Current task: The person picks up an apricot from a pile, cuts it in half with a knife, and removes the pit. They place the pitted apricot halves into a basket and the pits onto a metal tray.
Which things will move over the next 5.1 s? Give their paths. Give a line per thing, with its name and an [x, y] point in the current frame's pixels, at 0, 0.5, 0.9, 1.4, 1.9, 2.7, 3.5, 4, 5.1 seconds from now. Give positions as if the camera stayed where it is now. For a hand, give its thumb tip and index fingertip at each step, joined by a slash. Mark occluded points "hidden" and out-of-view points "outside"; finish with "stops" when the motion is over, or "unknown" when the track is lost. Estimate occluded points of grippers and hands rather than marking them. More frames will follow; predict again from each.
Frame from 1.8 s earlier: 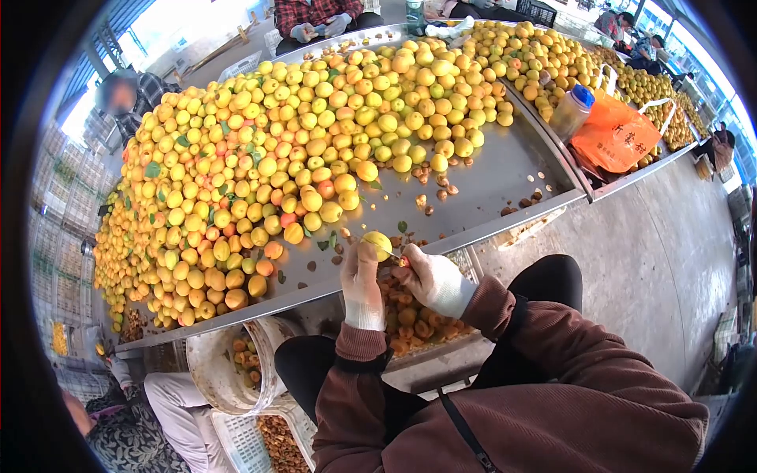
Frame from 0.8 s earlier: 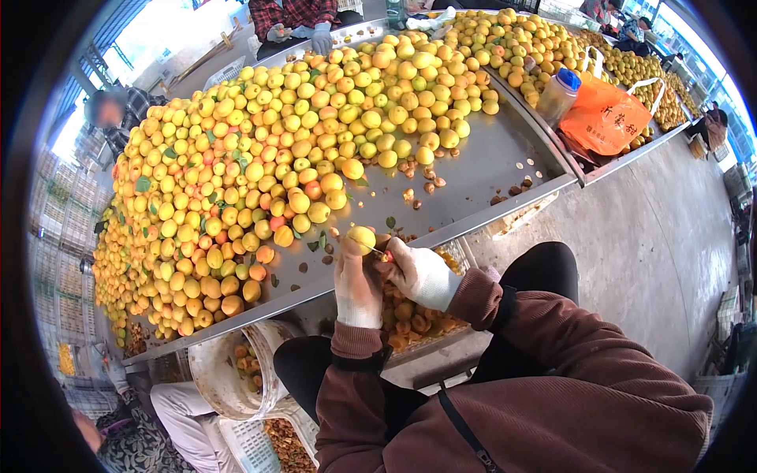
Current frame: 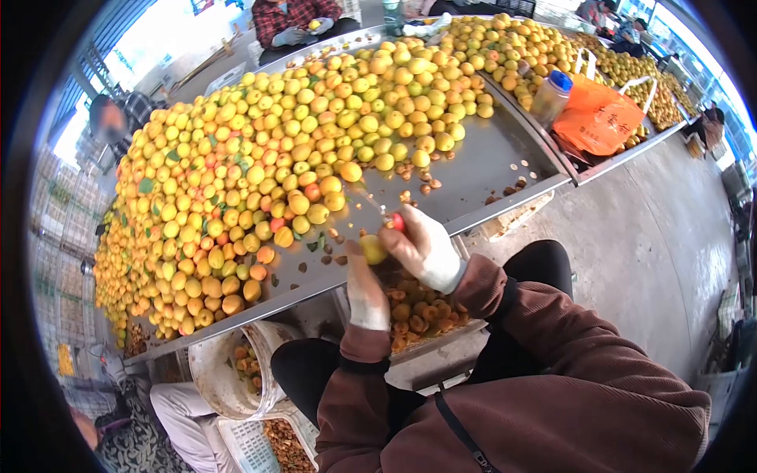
red-handled curved knife: [388, 218] [385, 227] [382, 271] [412, 214] [406, 214] [450, 209] [414, 229] [410, 233] [418, 214]
yellow-green apricot: [373, 248] [385, 253] [394, 256] [405, 261] [373, 259] [405, 268] [394, 278] stops
left hand: [343, 238]/[372, 226] [375, 250]/[384, 244] [382, 268]/[403, 262] [383, 255]/[409, 253] [363, 254]/[373, 245] [396, 252]/[413, 252] [377, 247]/[394, 246] [384, 249]/[401, 257] [390, 256]/[408, 270]
right hand: [383, 237]/[397, 229] [385, 240]/[397, 238] [389, 284]/[395, 271] [405, 226]/[401, 230] [400, 222]/[400, 224] [406, 214]/[419, 227] [408, 194]/[422, 213] [403, 199]/[416, 216] [383, 224]/[396, 238]

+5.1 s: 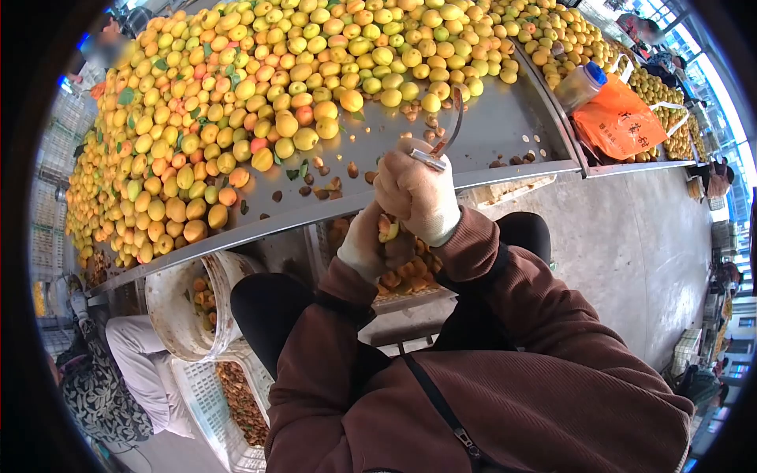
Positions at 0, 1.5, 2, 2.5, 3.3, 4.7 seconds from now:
red-handled curved knife: [435, 154] [365, 186] [340, 124] [331, 123] [391, 166] [373, 177]
yellow-orange apricot: [326, 128] [326, 128] [326, 128] [328, 133] [361, 181] [350, 186]
left hand: [383, 198]/[401, 218] [339, 174]/[344, 176] [376, 212]/[379, 202] [303, 186]/[322, 179] [357, 188]/[359, 164] [358, 188]/[353, 170]
right hand: [390, 156]/[402, 176] [354, 196]/[364, 174] [332, 138]/[342, 116] [320, 145]/[326, 114] [391, 181]/[379, 183] [370, 183]/[372, 193]

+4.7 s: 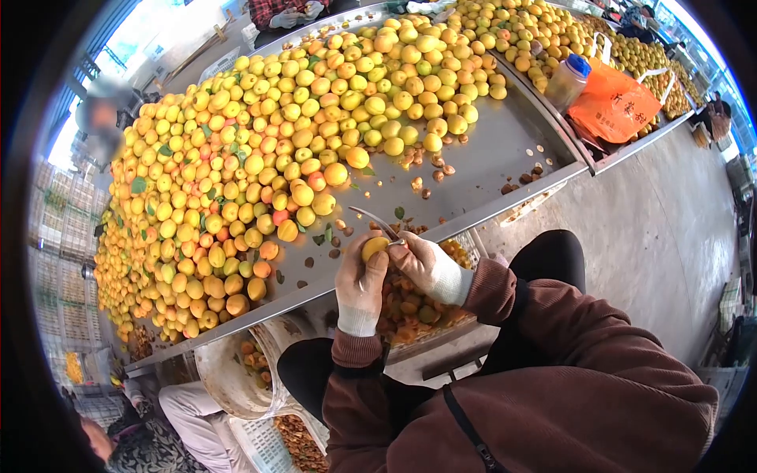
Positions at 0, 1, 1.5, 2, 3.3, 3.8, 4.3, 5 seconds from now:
red-handled curved knife: [394, 236] [394, 251] [386, 254] [385, 248] [384, 257] [394, 237] [391, 227] [389, 232]
yellow-orange apricot: [375, 250] [371, 241] [367, 238] [363, 236] [365, 246] [393, 248] stops
left hand: [382, 253]/[374, 235] [358, 243]/[365, 222] [341, 238]/[380, 229] [351, 239]/[364, 222] [338, 242]/[374, 230] [373, 235]/[395, 222] [376, 241]/[388, 235] [362, 244]/[370, 232]
right hand: [392, 244]/[396, 251] [389, 262]/[391, 250] [380, 266]/[389, 247] [380, 263]/[385, 245] [377, 271]/[380, 254] [389, 270]/[397, 230] [388, 242]/[400, 237] [382, 252]/[398, 238]

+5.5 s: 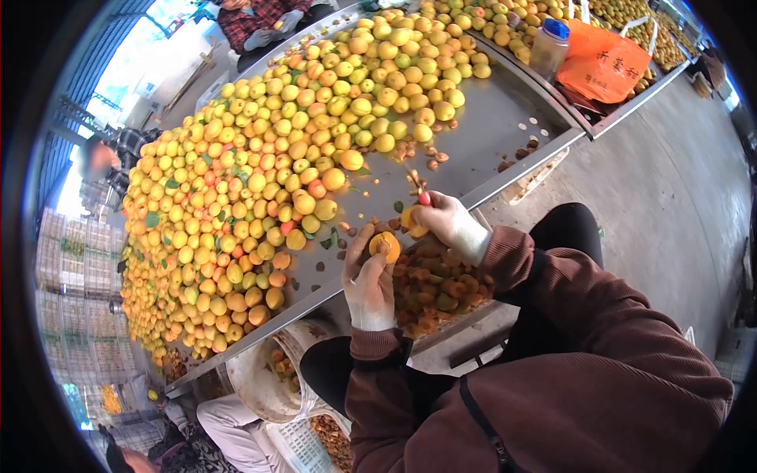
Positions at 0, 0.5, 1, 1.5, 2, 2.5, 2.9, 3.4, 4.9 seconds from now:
red-handled curved knife: [421, 192] [396, 218] [402, 210] [397, 215] [373, 231] [398, 173] [395, 201] [406, 191] [386, 219]
yellow-orange apricot: [384, 247] [385, 236] [389, 243] [379, 240] [369, 247] [430, 268] hidden hidden hidden
yellow-orange apricot: [304, 203] [304, 203] [304, 203] [304, 203] [304, 203] [304, 203] [304, 204] [348, 198] [340, 237]
left hand: [379, 252]/[372, 227] [383, 247]/[373, 225] [379, 253]/[371, 228] [382, 239]/[382, 227] [365, 243]/[372, 242] [417, 262]/[413, 249] [305, 202]/[285, 205] [361, 208]/[344, 184] [326, 246]/[340, 226]
right hand: [416, 213]/[416, 215] [390, 239]/[398, 222] [400, 231]/[388, 232] [392, 228]/[386, 223] [378, 256]/[376, 235] [394, 188]/[400, 187] [392, 213]/[400, 220] [409, 205]/[401, 207] [385, 232]/[381, 223]

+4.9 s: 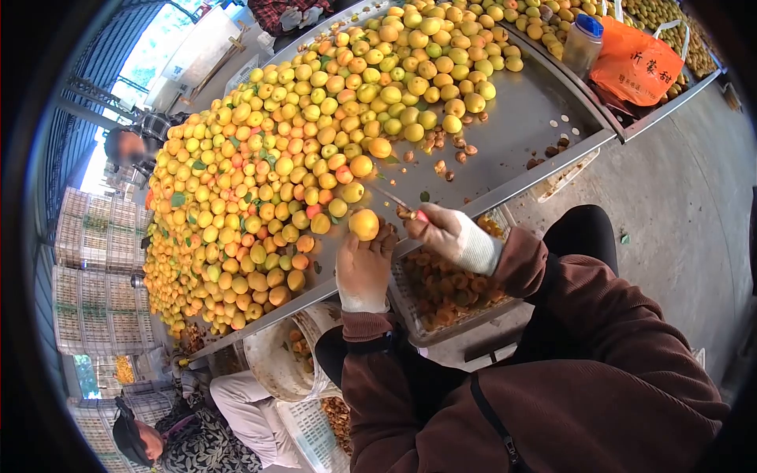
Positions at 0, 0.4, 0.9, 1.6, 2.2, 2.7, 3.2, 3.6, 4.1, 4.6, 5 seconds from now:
red-handled curved knife: [409, 210] [409, 216] [407, 236] [408, 241] [407, 229] [405, 228] [401, 237] stops
yellow-orange apricot: [363, 225] [386, 220] [380, 224] [379, 232] [385, 222] [385, 218] [381, 222] [379, 229] [383, 226] [378, 232] [373, 227]
left hand: [348, 234]/[363, 215] [368, 231]/[394, 209] [364, 234]/[389, 214] [376, 242]/[364, 210] [382, 230]/[388, 209] [381, 226]/[388, 207] [362, 226]/[386, 209] [361, 228]/[380, 214] [358, 233]/[395, 214] [350, 235]/[387, 217] [357, 237]/[379, 221]
right hand: [407, 224]/[404, 214] [408, 230]/[402, 228] [405, 249]/[406, 243] [407, 258]/[411, 252] [406, 242]/[407, 232] [402, 244]/[402, 231] [402, 249]/[402, 239] [398, 251]/[397, 248] [410, 238]/[400, 249] [403, 251]/[400, 241] [395, 251]/[397, 239]

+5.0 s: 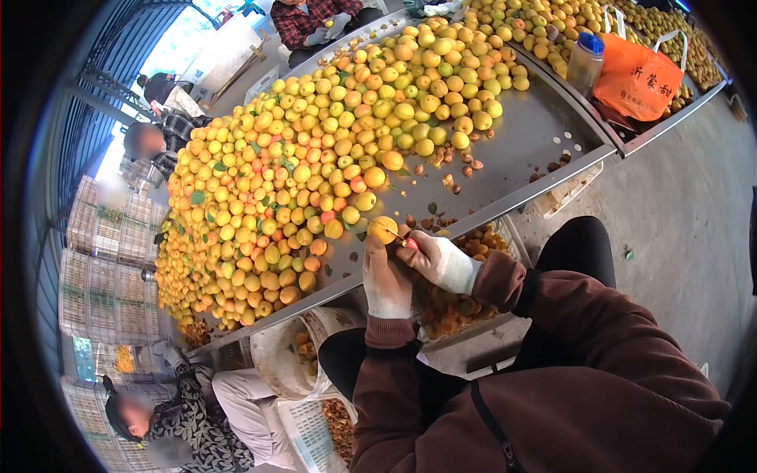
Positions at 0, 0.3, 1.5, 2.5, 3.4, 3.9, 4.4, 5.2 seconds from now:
red-handled curved knife: [403, 240] [401, 244] [422, 214] [473, 251] [480, 252] [471, 236] [458, 234] [439, 265]
yellow-orange apricot: [382, 231] [382, 235] hidden [449, 300] [457, 307] [453, 275] hidden hidden
left hand: [367, 238]/[388, 225] [361, 239]/[390, 225] [405, 239]/[411, 231] [452, 306]/[445, 283] [478, 308]/[467, 300] [415, 266]/[408, 263] [441, 276]/[441, 270] [398, 295]/[379, 288]
right hand: [401, 253]/[403, 243] [407, 255]/[403, 237] [417, 230]/[423, 235] [472, 263]/[454, 275] [471, 263]/[461, 262] [463, 248]/[445, 263] [456, 250]/[460, 241] [438, 279]/[451, 272]

